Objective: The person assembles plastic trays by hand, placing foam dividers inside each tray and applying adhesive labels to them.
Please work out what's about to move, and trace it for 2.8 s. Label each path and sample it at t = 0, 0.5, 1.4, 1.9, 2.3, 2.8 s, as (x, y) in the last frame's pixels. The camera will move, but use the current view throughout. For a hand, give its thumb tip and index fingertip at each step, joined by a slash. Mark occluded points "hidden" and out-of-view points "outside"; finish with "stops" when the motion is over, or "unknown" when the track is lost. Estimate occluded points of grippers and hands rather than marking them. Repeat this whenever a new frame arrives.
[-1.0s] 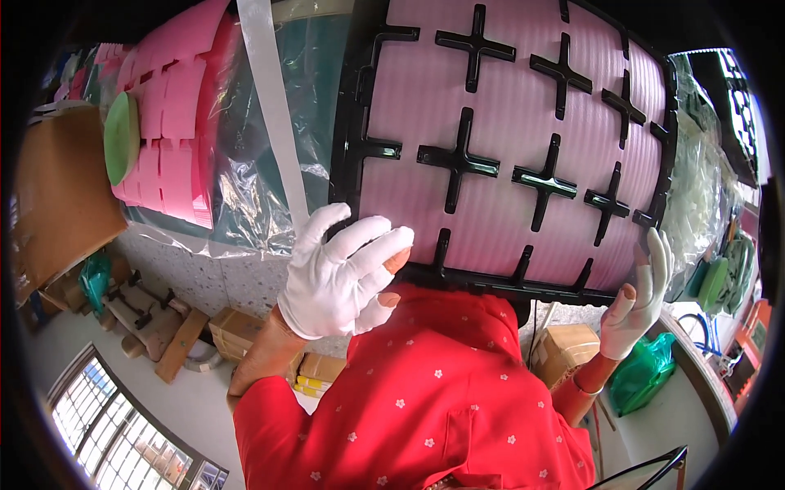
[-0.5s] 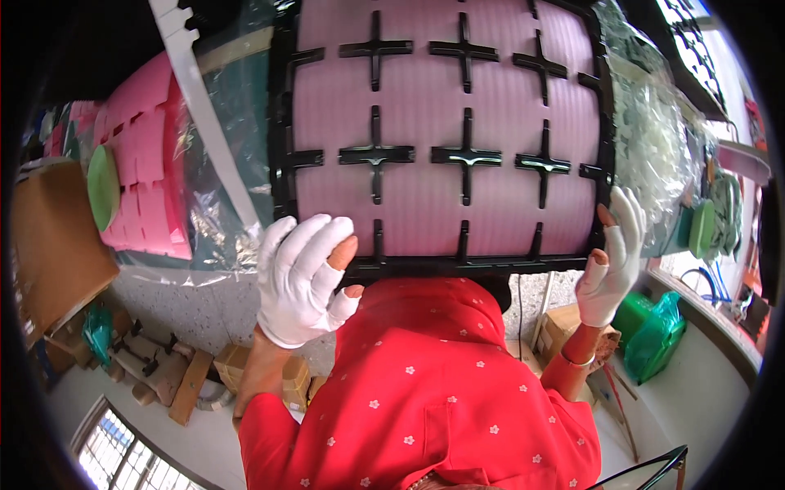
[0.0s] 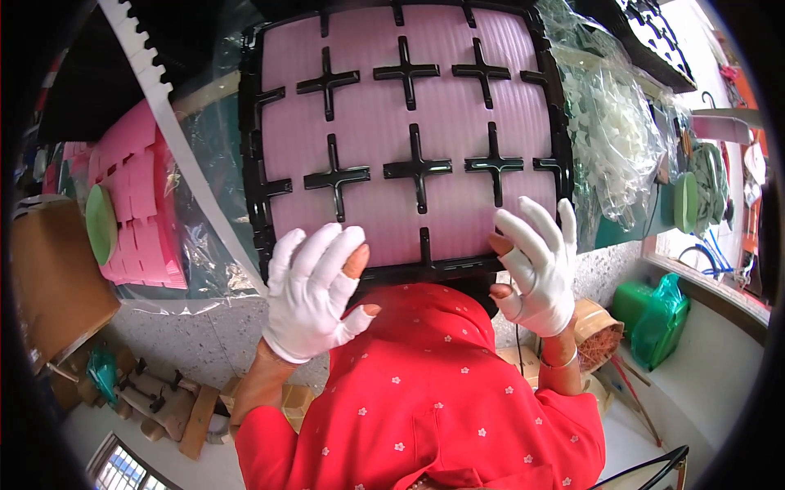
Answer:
left hand: (379, 307)/(358, 246) (382, 293)/(381, 255) (382, 290)/(384, 227) (383, 285)/(381, 228) (381, 280)/(348, 207) (318, 216)/(267, 162)
right hand: (487, 284)/(502, 241) (470, 298)/(474, 262) (530, 271)/(541, 242) (509, 262)/(519, 220) (525, 224)/(547, 178) (524, 174)/(541, 137)

